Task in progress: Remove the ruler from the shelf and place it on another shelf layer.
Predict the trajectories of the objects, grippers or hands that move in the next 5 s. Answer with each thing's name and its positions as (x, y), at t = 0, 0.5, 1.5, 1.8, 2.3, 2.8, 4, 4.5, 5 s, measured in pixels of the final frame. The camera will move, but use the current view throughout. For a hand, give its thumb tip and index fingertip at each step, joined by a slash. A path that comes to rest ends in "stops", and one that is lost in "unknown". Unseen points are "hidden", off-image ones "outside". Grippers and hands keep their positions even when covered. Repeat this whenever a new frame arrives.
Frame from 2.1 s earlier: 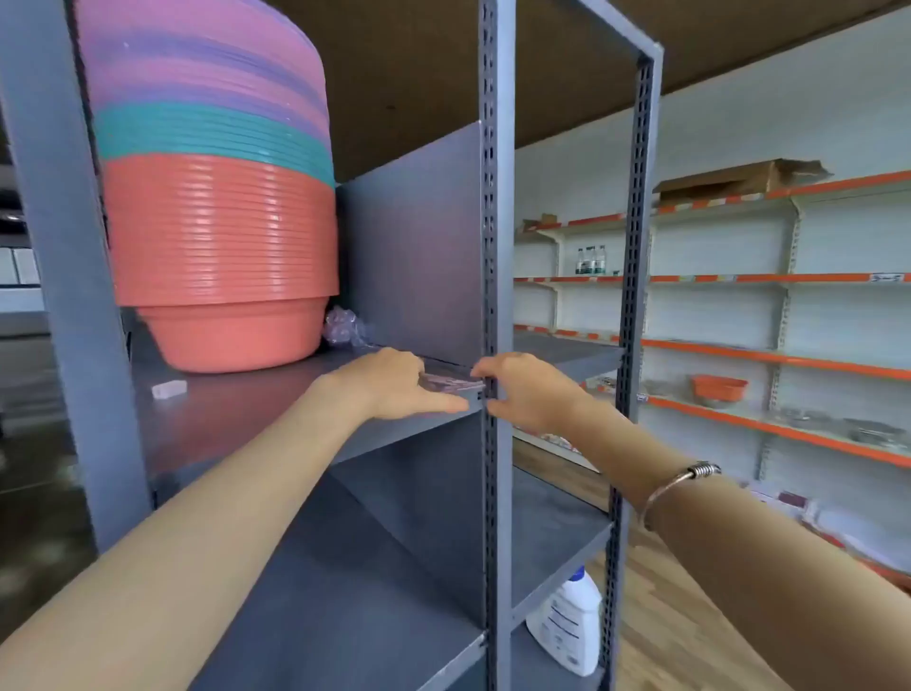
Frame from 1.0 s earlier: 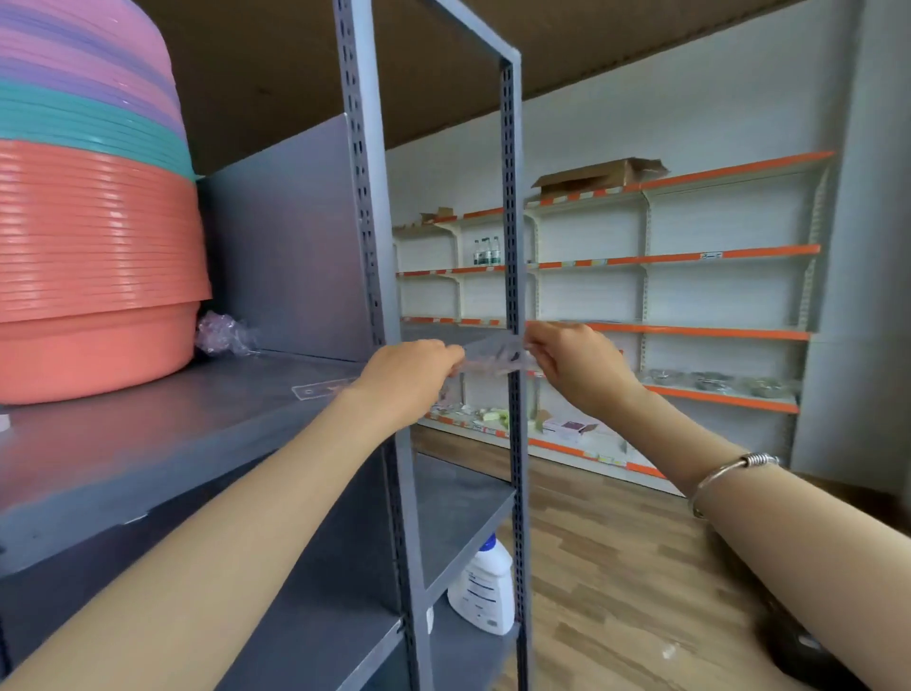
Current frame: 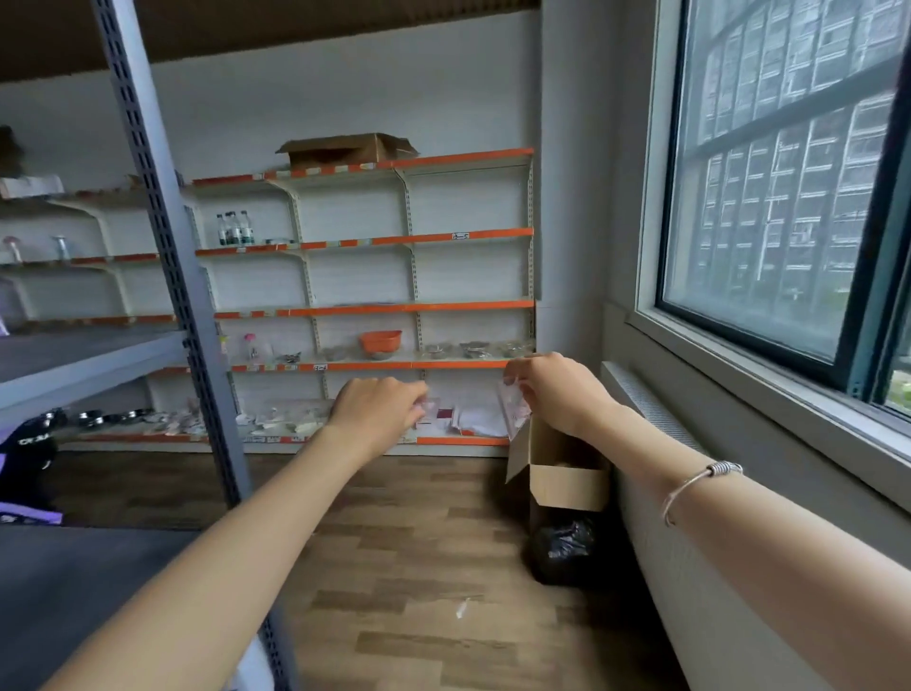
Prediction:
pink patterned set square: (512, 403) (468, 344) (447, 309) (425, 298) (423, 291) (430, 285) (435, 281) (442, 278) (424, 282)
pink patterned straight ruler: (423, 406) (408, 354) (411, 311) (394, 295) (401, 292) (408, 287) (422, 285) (431, 284) (415, 290)
clear ruler with red print: hidden hidden hidden hidden hidden hidden (397, 304) (412, 308) (410, 321)
left hand: (428, 396)/(417, 395) (418, 351)/(406, 356) (417, 311)/(410, 314) (400, 295)/(393, 298) (406, 291)/(401, 293) (413, 286)/(407, 289) (424, 286)/(421, 287) (434, 285)/(431, 285) (416, 293)/(414, 292)
right hand: (535, 378)/(500, 373) (482, 338)/(466, 336) (454, 304)/(444, 305) (434, 294)/(425, 295) (431, 288)/(425, 289) (436, 283)/(431, 285) (442, 281)/(438, 282) (445, 282)/(443, 283) (427, 286)/(424, 287)

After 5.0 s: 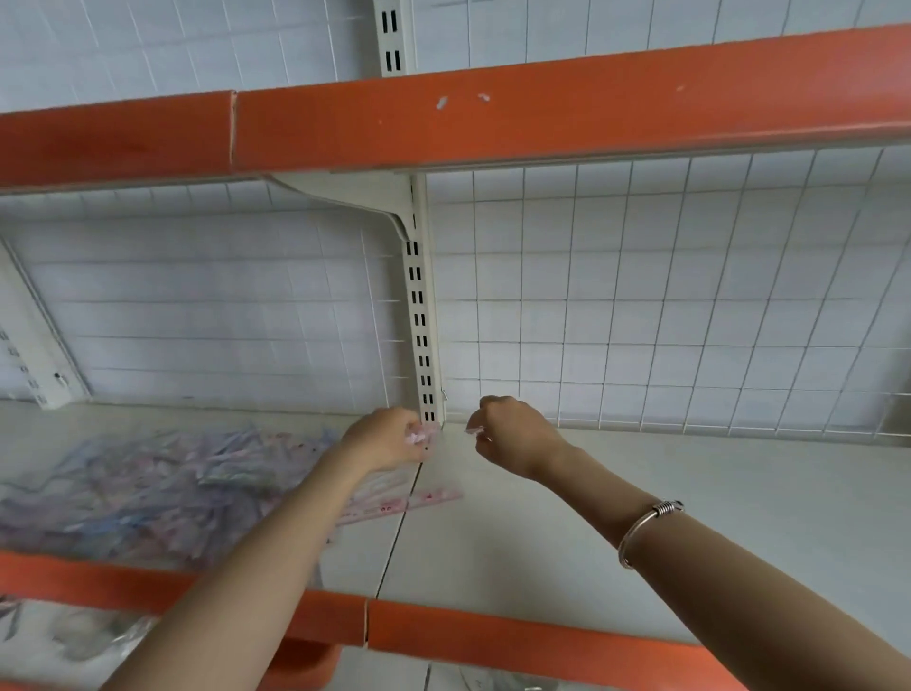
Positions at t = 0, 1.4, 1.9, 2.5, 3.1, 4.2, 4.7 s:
pink patterned set square: (474, 427) (471, 501) stops
pink patterned straight ruler: (420, 435) (386, 459) (394, 454) (398, 447) (412, 439) (461, 470) (444, 453)
clear ruler with red print: (406, 503) (406, 503) (406, 503) (406, 503) (406, 503) (407, 449) (432, 442)
left hand: (427, 452)/(415, 441) (394, 499)/(392, 474) (394, 475)/(391, 455) (377, 442)/(392, 445) (408, 443)/(407, 445) (384, 458)/(382, 461) (417, 446)/(417, 436)
right hand: (487, 429)/(467, 421) (408, 473)/(402, 432) (412, 454)/(411, 451) (443, 431)/(436, 425) (419, 443)/(419, 433) (447, 441)/(442, 436) (435, 417)/(429, 419)

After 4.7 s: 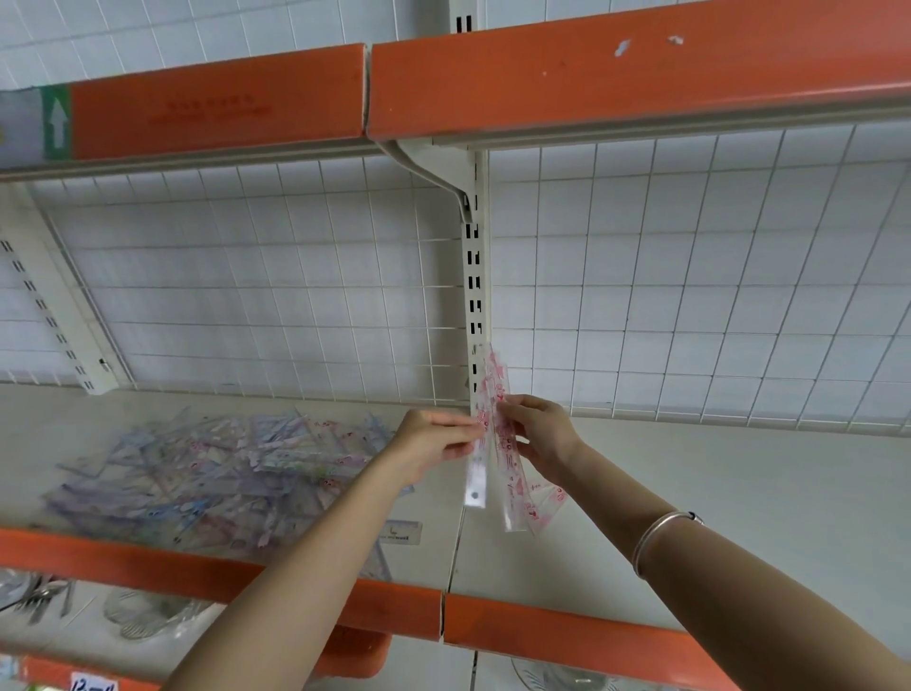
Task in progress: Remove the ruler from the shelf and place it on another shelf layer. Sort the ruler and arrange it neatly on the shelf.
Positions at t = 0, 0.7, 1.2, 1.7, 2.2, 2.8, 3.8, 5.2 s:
pink patterned straight ruler: (508, 445) (476, 446) (448, 449) (440, 452) (464, 453) (616, 454) outside hidden
clear ruler with red print: (481, 432) (470, 444) (441, 449) (433, 452) (455, 452) (609, 453) outside hidden
clear straight ruler: hidden hidden hidden (365, 462) (437, 441) (592, 453) outside hidden
left hand: (481, 437)/(480, 426) (389, 474)/(388, 452) (339, 479)/(351, 455) (354, 455)/(371, 447) (416, 448)/(430, 448) (547, 447)/(540, 431) (892, 490)/(856, 469) (466, 457)/(456, 441)
right hand: (498, 407)/(491, 409) (466, 420)/(464, 419) (435, 427)/(431, 423) (428, 428)/(421, 428) (447, 427)/(439, 430) (599, 429)/(600, 420) outside (545, 457)/(532, 443)

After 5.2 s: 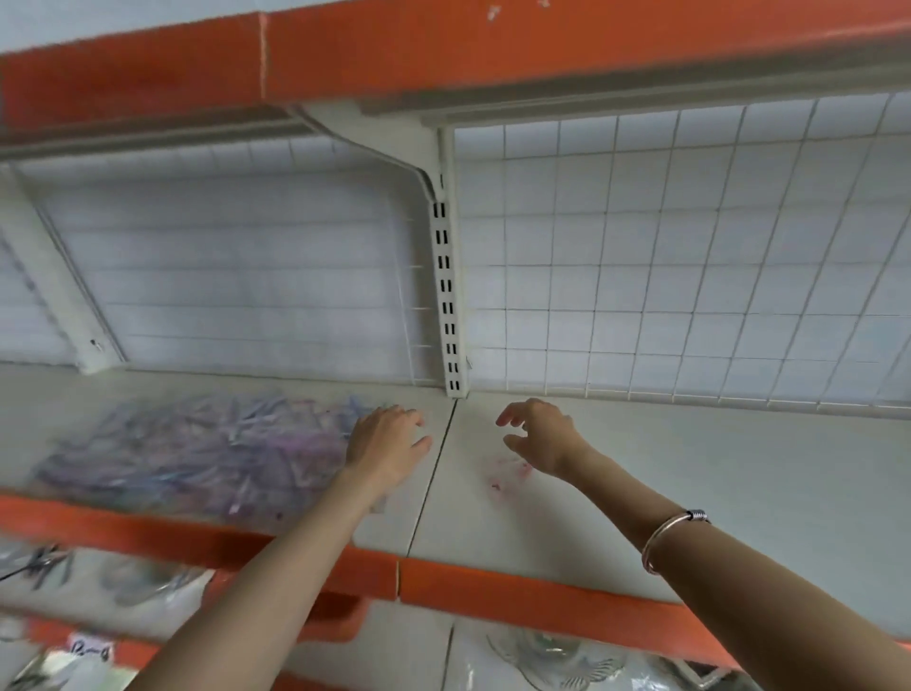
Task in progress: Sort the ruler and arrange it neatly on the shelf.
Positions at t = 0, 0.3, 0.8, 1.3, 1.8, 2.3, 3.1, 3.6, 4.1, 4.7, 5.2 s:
clear purple-tinted rulers: hidden hidden (308, 447) (279, 438) (271, 454) (272, 407) (286, 416) (278, 423) (285, 400) (295, 407) (410, 418)
clear set square: hidden hidden hidden hidden hidden hidden hidden (188, 443) (191, 391) (236, 398) (357, 408)
left hand: (432, 432)/(424, 418) (332, 435)/(325, 415) (297, 462)/(304, 432) (277, 436)/(279, 410) (252, 442)/(250, 419) (268, 422)/(281, 402) (214, 491)/(246, 442) (236, 464)/(233, 444) (261, 370)/(245, 364) (293, 392)/(295, 376) (389, 411)/(388, 398)
right hand: (507, 432)/(497, 420) (389, 435)/(384, 422) (323, 459)/(336, 426) (273, 502)/(285, 480) (300, 485)/(302, 466) (284, 384)/(267, 383) (285, 402)/(304, 377) (277, 411)/(283, 397) (294, 386)/(302, 373) (303, 390)/(306, 377) (417, 399)/(423, 388)

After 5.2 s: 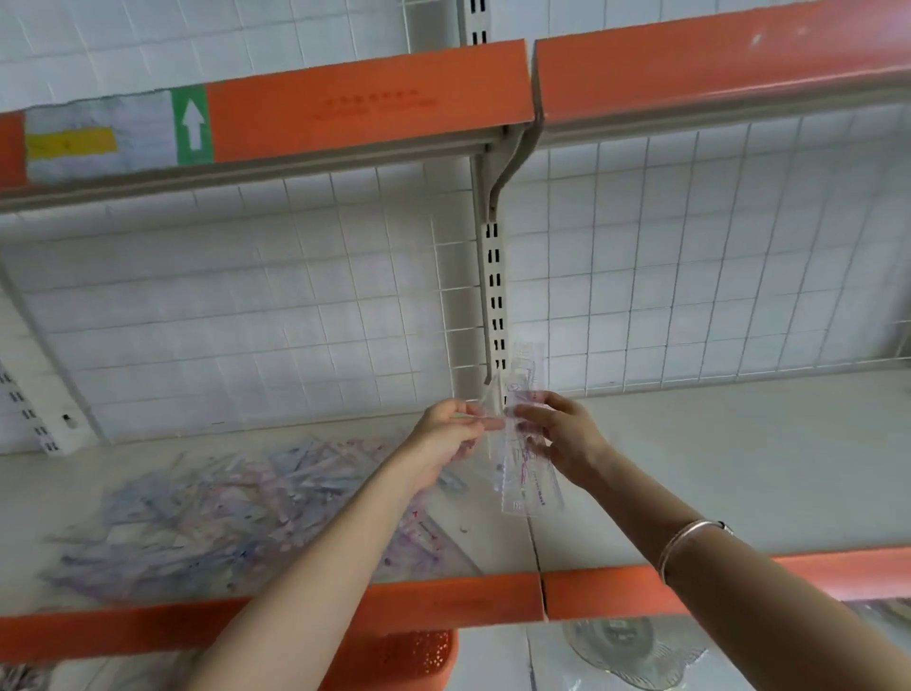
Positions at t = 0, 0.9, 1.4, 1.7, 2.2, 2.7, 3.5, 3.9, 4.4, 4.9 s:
clear purple-tinted rulers: (524, 430) outside outside outside outside outside outside hidden hidden hidden
clear set square: (492, 425) (882, 383) outside outside outside (871, 442) (841, 447) (841, 447) hidden hidden
left hand: (479, 430)/(479, 418) (814, 391)/(801, 375) (865, 384)/(873, 370) (877, 389)/(881, 373) (853, 400)/(868, 395) (841, 444)/(829, 427) (633, 422)/(624, 412) (497, 444)/(491, 433) (358, 482)/(353, 469) (337, 531)/(321, 496)
right hand: (512, 412)/(516, 401) outside outside outside outside (909, 411)/(882, 400) (737, 407)/(705, 396) (586, 426)/(558, 416) (453, 453)/(431, 446) (353, 529)/(358, 484)

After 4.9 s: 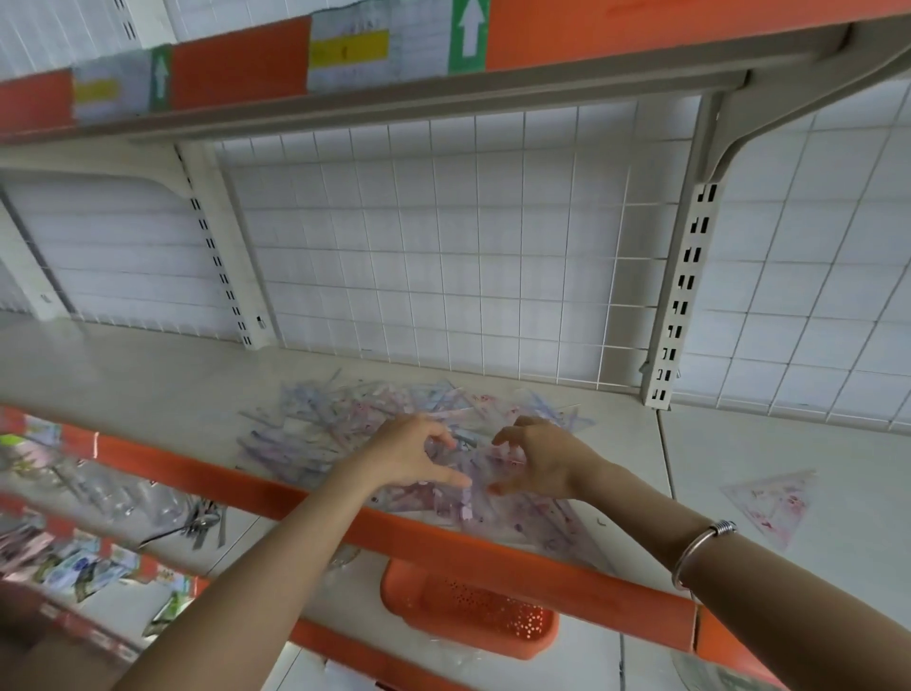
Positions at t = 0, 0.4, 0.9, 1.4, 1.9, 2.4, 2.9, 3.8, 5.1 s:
small clear ruler piece with red pattern: hidden hidden hidden (525, 465) (534, 462) (540, 421) (520, 420) (552, 419) (572, 427)
left hand: (470, 481)/(456, 444) (468, 498)/(452, 449) (476, 473)/(465, 442) (476, 450)/(473, 433) (475, 436)/(477, 422) (466, 420)/(473, 407) (484, 413)/(485, 397) (496, 473)/(492, 456) (563, 496)/(518, 445)
right hand: (485, 485)/(492, 442) (483, 488)/(490, 445) (526, 472)/(515, 445) (534, 487)/(520, 433) (532, 484)/(532, 444) (527, 442)/(533, 408) (514, 438)/(519, 400) (539, 441)/(543, 399) (562, 449)/(565, 406)

